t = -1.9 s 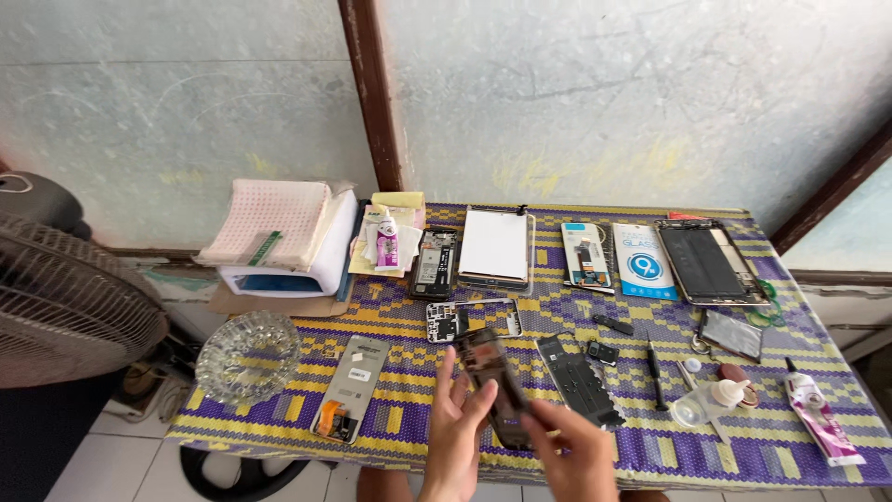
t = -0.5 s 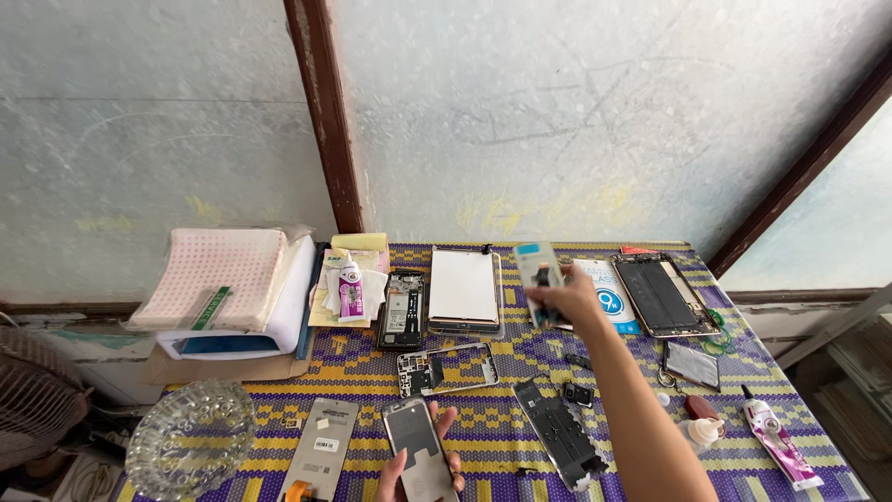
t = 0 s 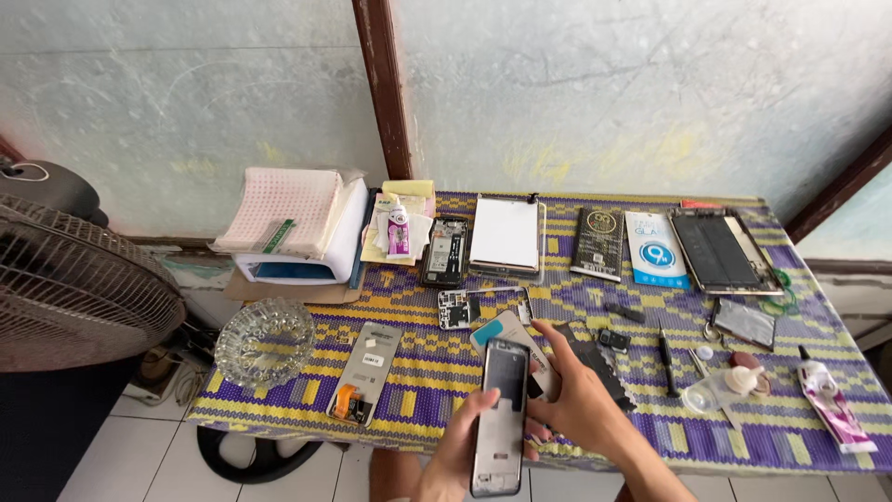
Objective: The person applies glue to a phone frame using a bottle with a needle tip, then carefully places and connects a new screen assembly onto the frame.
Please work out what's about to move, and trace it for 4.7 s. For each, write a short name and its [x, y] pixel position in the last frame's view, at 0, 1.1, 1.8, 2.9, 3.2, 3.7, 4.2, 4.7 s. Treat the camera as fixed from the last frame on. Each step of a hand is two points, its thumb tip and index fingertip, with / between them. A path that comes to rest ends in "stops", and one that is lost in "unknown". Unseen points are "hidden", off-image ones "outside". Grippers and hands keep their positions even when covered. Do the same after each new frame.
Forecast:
black phone frame with circuit board: [500, 417] [517, 426] [517, 432] [511, 412] [512, 414] [509, 409] [489, 397] [503, 409]
new screen assembly with teal tabs and flex cable: [521, 351] [554, 352] [553, 354] [603, 376] [606, 376] [574, 402] [580, 419] [589, 398]
left hand: [497, 397]/[537, 388] [528, 410]/[558, 373] [529, 422]/[561, 380] [490, 381]/[530, 365] [487, 386]/[531, 369] [492, 392]/[513, 365] [472, 384]/[489, 350] [504, 409]/[502, 347]
right hand: [532, 410]/[532, 329] [570, 438]/[573, 433] [576, 426]/[591, 390] [627, 386]/[600, 359] [637, 384]/[596, 360] [562, 433]/[567, 362] [576, 468]/[570, 382] [583, 450]/[579, 361]

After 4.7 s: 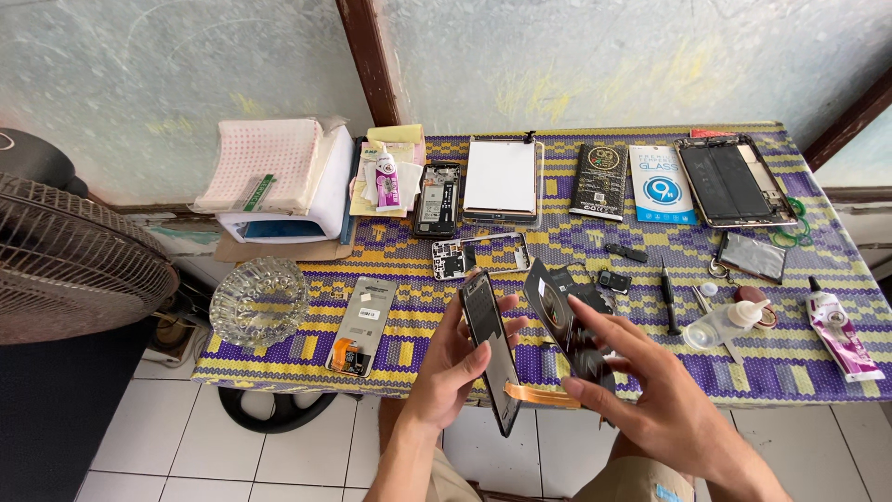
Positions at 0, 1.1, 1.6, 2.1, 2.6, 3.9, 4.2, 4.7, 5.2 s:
black phone frame with circuit board: [489, 351] [507, 353] [509, 350] [506, 350] [508, 336] [504, 353] stops
new screen assembly with teal tabs and flex cable: [569, 335] [554, 329] [541, 321] [513, 338] [510, 328] hidden hidden hidden hidden
left hand: [488, 351]/[489, 291] [508, 361]/[476, 283] [510, 362]/[478, 280] [518, 378]/[482, 282] [531, 368]/[475, 276] [463, 375]/[497, 306] [457, 373]/[493, 305] [455, 369]/[494, 294] [458, 370]/[497, 294]
right hand: [571, 388]/[569, 300] [547, 379]/[556, 295] [534, 395]/[541, 307] [521, 410]/[521, 329] [526, 391]/[517, 332] [515, 385]/[535, 341] [517, 384]/[532, 354] [521, 381]/[523, 358] [521, 382]/[522, 357]

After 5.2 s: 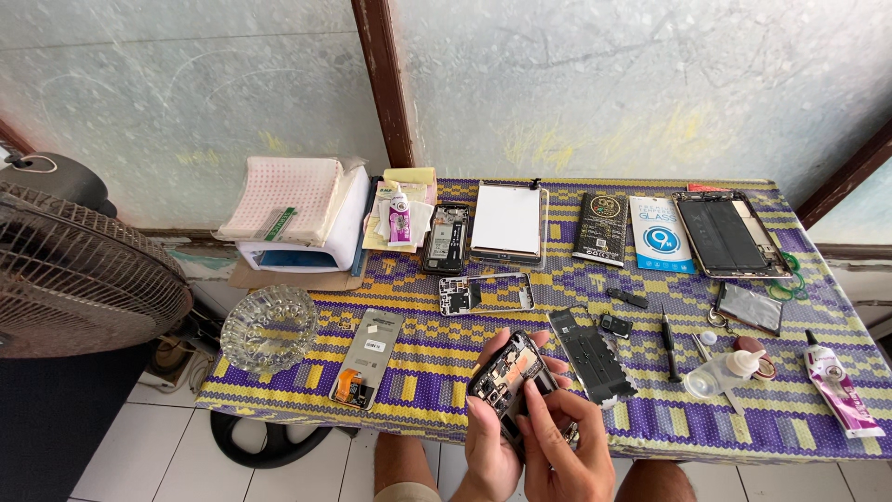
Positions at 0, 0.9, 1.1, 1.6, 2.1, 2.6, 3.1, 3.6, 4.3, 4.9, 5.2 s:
black phone frame with circuit board: [514, 393] [506, 383] [503, 376] [505, 382] [495, 382] [507, 379] [510, 379] stops
left hand: [469, 401]/[507, 331] [459, 387]/[505, 338] [459, 387]/[502, 337] [456, 378]/[502, 333] [433, 337]/[478, 307] [452, 324]/[524, 313] [454, 324]/[528, 316] [455, 323]/[529, 318] [461, 327]/[533, 325] [462, 330]/[527, 331] [460, 333]/[523, 336]
right hand: [527, 420]/[529, 394] [517, 414]/[517, 384] [516, 415]/[516, 385] [526, 408]/[517, 381] [551, 450]/[549, 406] [537, 459]/[548, 428] [545, 465]/[552, 441] [548, 461]/[553, 441] [553, 463]/[557, 442] [558, 444]/[557, 430] [559, 447]/[560, 428]

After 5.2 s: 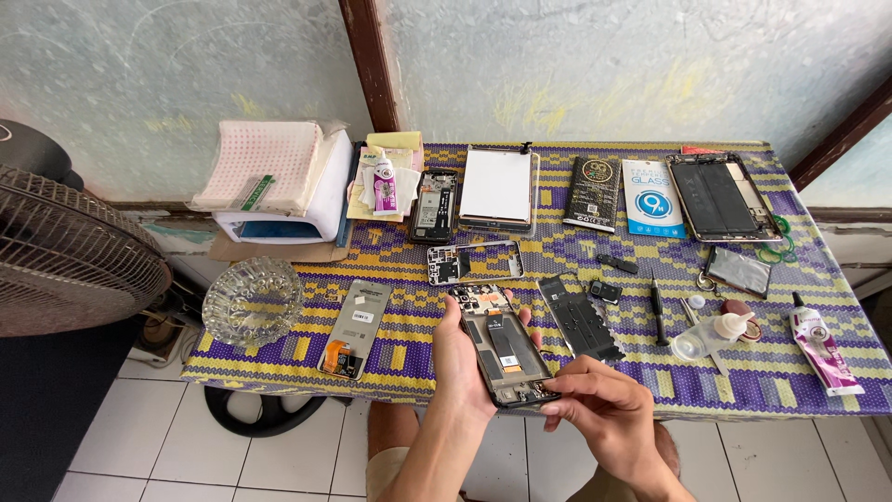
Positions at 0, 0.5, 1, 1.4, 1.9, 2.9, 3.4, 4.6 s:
left hand: [447, 302]/[511, 304] [449, 304]/[505, 312] [444, 305]/[502, 309] [441, 308]/[501, 313] [440, 309]/[498, 311] [440, 309]/[500, 311] [437, 311]/[490, 315] [439, 310]/[501, 312]

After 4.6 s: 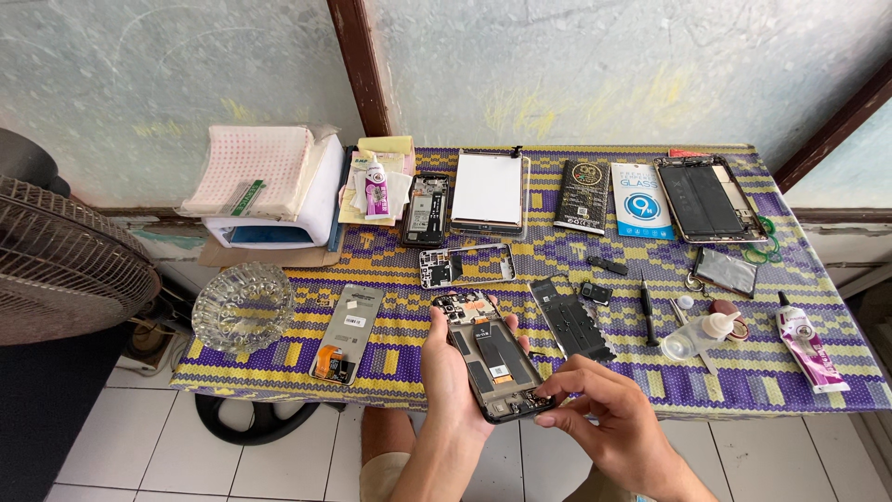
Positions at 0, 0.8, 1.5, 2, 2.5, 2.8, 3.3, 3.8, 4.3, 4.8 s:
black phone frame with circuit board: [492, 356] [495, 357] [497, 352] [498, 357] [511, 346] [511, 345] [511, 345] [511, 348] stops
left hand: [431, 314]/[492, 315] [435, 319]/[493, 312] [443, 325]/[506, 319] [445, 326]/[507, 330] [461, 311]/[532, 297] [461, 310]/[542, 292] [461, 311]/[545, 292] [459, 312]/[536, 298] [458, 320]/[523, 327] [458, 320]/[522, 327]
right hand: [540, 424]/[541, 403] [544, 423]/[543, 404] [552, 412]/[546, 398] [546, 431]/[547, 404] [543, 439]/[547, 403] [538, 443]/[545, 409] [539, 448]/[544, 407] [541, 444]/[546, 411] [546, 437]/[544, 407] [547, 435]/[544, 404]

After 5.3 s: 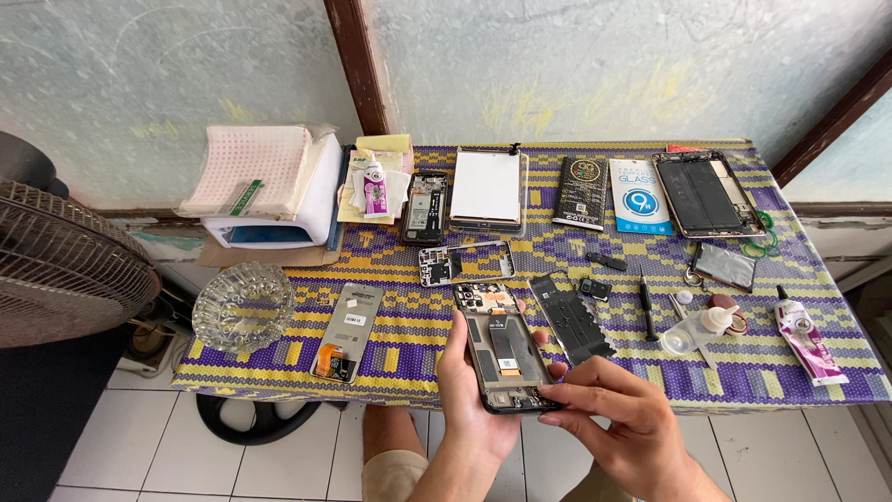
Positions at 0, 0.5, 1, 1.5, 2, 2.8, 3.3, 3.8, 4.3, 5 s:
black phone frame with circuit board: [506, 347] [502, 347] [499, 349] [500, 348] [500, 345] [509, 347] [546, 423] [554, 406] [546, 394] [546, 398]
left hand: [455, 316]/[521, 318] [454, 320]/[518, 317] [453, 325]/[513, 318] [456, 324]/[512, 315] [450, 321]/[511, 308] [435, 390]/[467, 313] [530, 374]/[593, 420] [521, 377]/[584, 363] [513, 385]/[584, 357] [519, 404]/[593, 365]
right hand: [548, 425]/[543, 397] [551, 423]/[546, 396] [554, 413]/[545, 395] [555, 412]/[551, 396] [555, 413]/[551, 388] [588, 364]/[582, 350] [572, 390]/[554, 371] [562, 400]/[575, 389] [541, 402]/[559, 368] [545, 419]/[565, 388]

